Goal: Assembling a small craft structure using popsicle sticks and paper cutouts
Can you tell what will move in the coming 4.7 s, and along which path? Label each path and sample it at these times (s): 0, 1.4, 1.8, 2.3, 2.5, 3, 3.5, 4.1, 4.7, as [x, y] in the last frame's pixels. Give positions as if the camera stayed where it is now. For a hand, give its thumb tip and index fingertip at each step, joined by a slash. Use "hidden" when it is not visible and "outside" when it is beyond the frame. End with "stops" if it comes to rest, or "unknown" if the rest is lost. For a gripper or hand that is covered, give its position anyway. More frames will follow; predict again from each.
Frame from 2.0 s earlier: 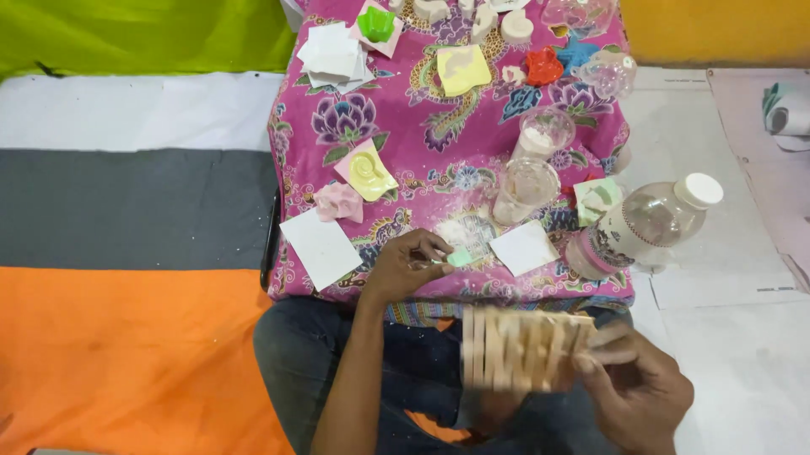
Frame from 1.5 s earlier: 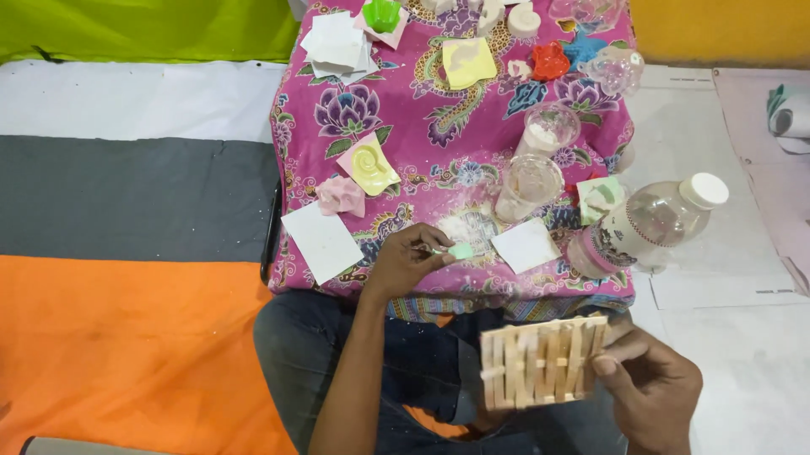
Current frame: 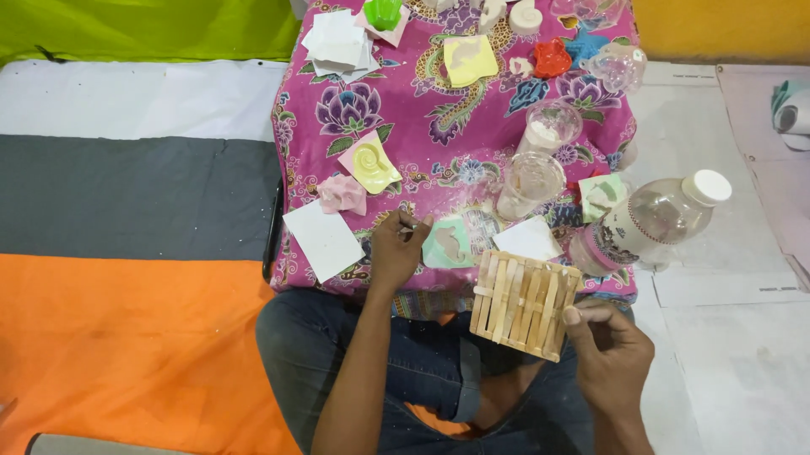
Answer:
woven popsicle stick panel: [524, 303] [538, 259] stops
mint green seahorse mold: [447, 244] [489, 270] [489, 284] [501, 291] stops
plaster seahorse cast: [448, 244] [490, 268] [492, 282] [506, 290] [510, 292] [515, 296] [514, 295] [510, 295] [507, 294]
left hand: [429, 218]/[416, 234] [455, 245]/[448, 259] [464, 256]/[456, 264] [483, 289]/[468, 295] [487, 292]/[468, 306] [492, 296]/[478, 305] [491, 296]/[475, 306] [487, 295]/[474, 301] [484, 293]/[465, 302]
right hand: [571, 309]/[574, 318] [526, 277]/[523, 279] [522, 281]/[519, 286] [534, 285]/[534, 283] [539, 285]/[541, 285] stops

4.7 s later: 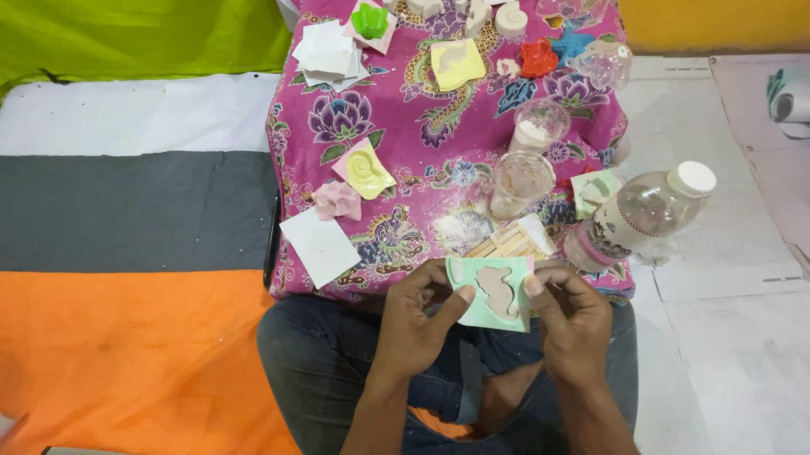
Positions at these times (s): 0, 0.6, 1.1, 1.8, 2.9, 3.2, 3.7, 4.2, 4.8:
mint green seahorse mold: [491, 292] [493, 296] [494, 295] [489, 302] [473, 319] [473, 320] [471, 320] stops
plaster seahorse cast: [495, 291] [498, 294] [499, 294] [491, 302] [477, 320] [477, 321] [475, 321] stops
left hand: [470, 291]/[453, 300] [472, 293]/[455, 301] [472, 292]/[453, 304] [459, 282]/[462, 277] [451, 286]/[445, 289] [450, 286]/[445, 292] [447, 285]/[440, 292] [444, 282]/[439, 294] [442, 279]/[438, 291]
right hand: [530, 283]/[532, 286] [534, 286]/[535, 292] [534, 286]/[535, 291] [523, 290]/[523, 294] [510, 300]/[512, 301] [511, 300]/[512, 303] [510, 302]/[511, 303] [508, 304]/[508, 302] [505, 306]/[505, 307]

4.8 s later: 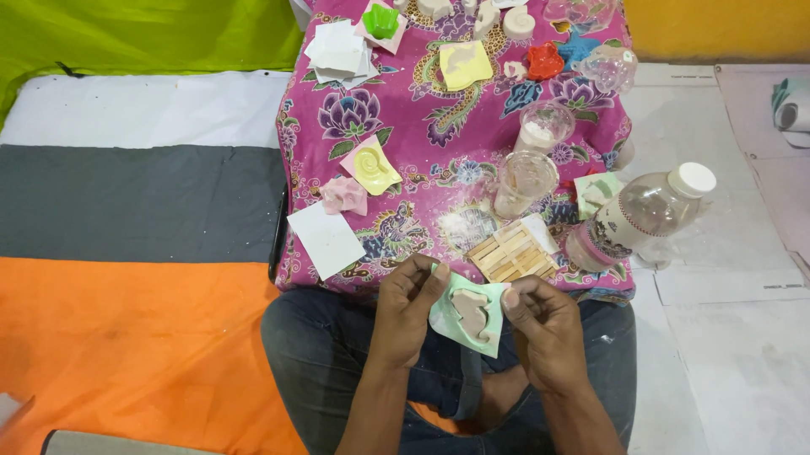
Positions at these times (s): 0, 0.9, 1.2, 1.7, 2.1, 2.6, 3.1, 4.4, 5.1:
mint green seahorse mold: [468, 312] [467, 312] [467, 313] [460, 306] [456, 301] [442, 290] [447, 287] [441, 261] [431, 258]
plaster seahorse cast: [471, 312] [467, 311] [465, 311] [452, 304] [444, 298] [430, 286] [434, 282] [433, 273] [422, 275]
left hand: [445, 269]/[441, 281] [444, 269]/[438, 274] [445, 268]/[443, 274] [443, 265]/[441, 269] [441, 258]/[441, 267] [431, 248]/[435, 260] [431, 242]/[438, 254] [406, 248]/[436, 221] [430, 279]/[432, 224]
right hand: [506, 298]/[506, 298] [504, 298]/[505, 299] [503, 300]/[503, 300] [484, 296]/[485, 301] [475, 294]/[475, 298] [457, 283]/[456, 284] [462, 277]/[463, 281] [459, 272]/[460, 273] [439, 275]/[440, 275]

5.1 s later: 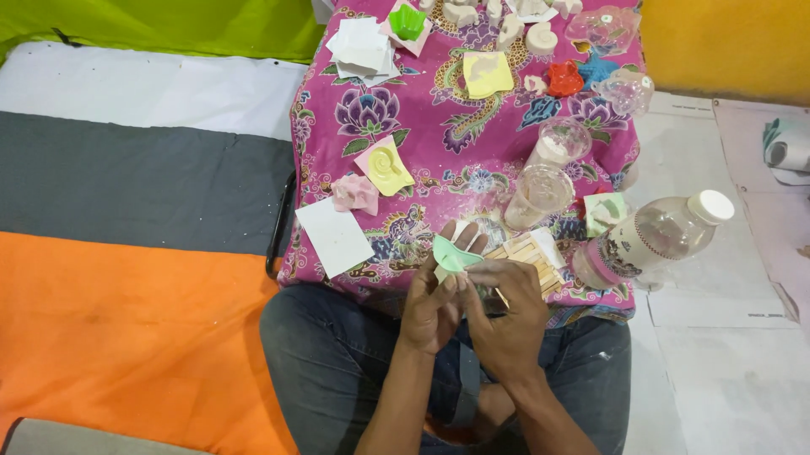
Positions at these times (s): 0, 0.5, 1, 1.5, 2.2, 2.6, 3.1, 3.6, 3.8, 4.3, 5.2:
mint green seahorse mold: [454, 258] [454, 257] [458, 256] [469, 287] [485, 311] [479, 274] [466, 251] [473, 250] [473, 249] [477, 244] [471, 221]
plaster seahorse cast: [444, 274] [444, 275] [450, 272] [450, 286] [470, 301] [465, 273] [456, 262] [458, 258] [458, 255] [466, 239] [459, 224]
left hand: [453, 278]/[454, 224] [448, 276]/[462, 229] [455, 275]/[465, 229] [459, 288]/[471, 244] [466, 316]/[482, 263] [473, 285]/[463, 244] [469, 270]/[448, 236] [466, 264]/[453, 235] [467, 262]/[454, 231] [472, 256]/[435, 224] [474, 233]/[449, 202]
right hand: [463, 275]/[464, 276] [457, 280]/[461, 280] [469, 275]/[472, 283] [486, 272]/[478, 248] [494, 280]/[489, 274] [496, 283]/[495, 251] [486, 276]/[486, 271] [490, 272]/[493, 264] [489, 271]/[490, 263] [496, 243]/[502, 239] [486, 229]/[490, 227]

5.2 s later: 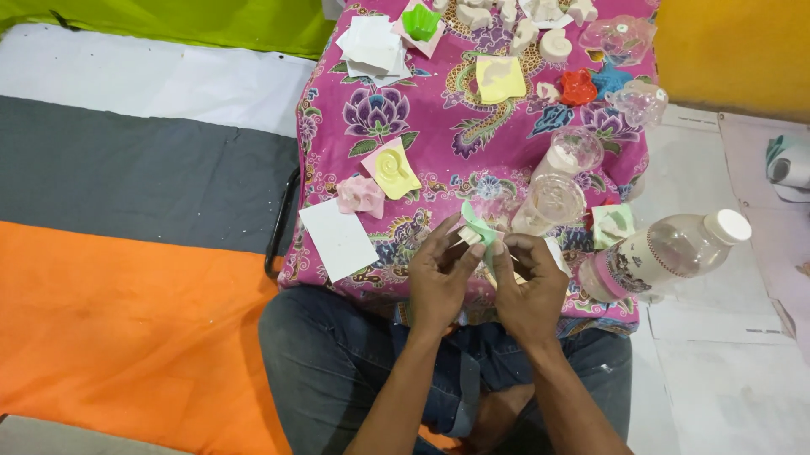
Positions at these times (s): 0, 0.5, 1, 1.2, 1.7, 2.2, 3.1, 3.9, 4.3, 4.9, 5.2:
mint green seahorse mold: [482, 234] [480, 230] [485, 233] [485, 236] [490, 250] [491, 248] [514, 244] [506, 236] [450, 217] [336, 209] [329, 217]
plaster seahorse cast: [470, 236] [466, 227] [471, 231] [471, 234] [478, 243] [480, 242] [514, 249] [516, 247] [460, 226] [399, 232] [372, 234]
left hand: [485, 247]/[459, 213] [473, 238]/[457, 217] [479, 241]/[462, 220] [481, 244]/[461, 218] [477, 251]/[465, 220] [482, 253]/[465, 217] [482, 260]/[483, 256] [474, 252]/[470, 247] [418, 227]/[414, 220] [318, 206]/[321, 204] [314, 210]/[314, 210]
right hand: [497, 244]/[502, 241] [484, 237]/[491, 236] [496, 239]/[501, 243] [501, 236]/[501, 238] [495, 251]/[494, 225] [501, 244]/[498, 221] [533, 252]/[538, 225] [546, 244]/[539, 240] [475, 220]/[473, 214] [361, 204]/[360, 202] [349, 208]/[347, 208]

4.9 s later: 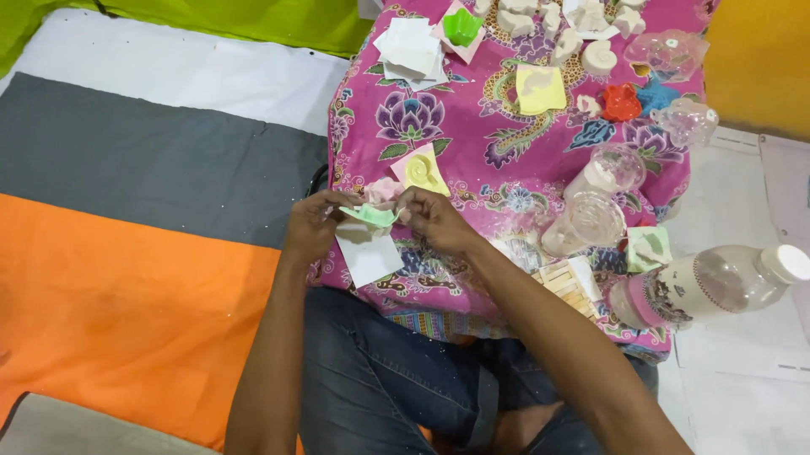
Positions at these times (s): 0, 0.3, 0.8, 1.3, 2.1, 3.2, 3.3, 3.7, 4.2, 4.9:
mint green seahorse mold: [371, 215] [363, 222] [366, 226] [369, 214] [380, 191] [486, 240] stops
plaster seahorse cast: [435, 243] [406, 243] [363, 243] stops
left hand: [352, 209]/[356, 208] [346, 213]/[347, 212] [350, 218]/[351, 215] [351, 218]/[351, 215] [361, 213]/[353, 202] [322, 235]/[312, 222] stops
right hand: [397, 211]/[396, 209] [385, 215]/[383, 214] [389, 215]/[385, 216] [390, 210]/[387, 210] [417, 188]/[417, 187] [371, 267]/[382, 223] [361, 265]/[379, 219] [359, 259]/[376, 214] [365, 259]/[376, 214] [371, 256]/[379, 205]

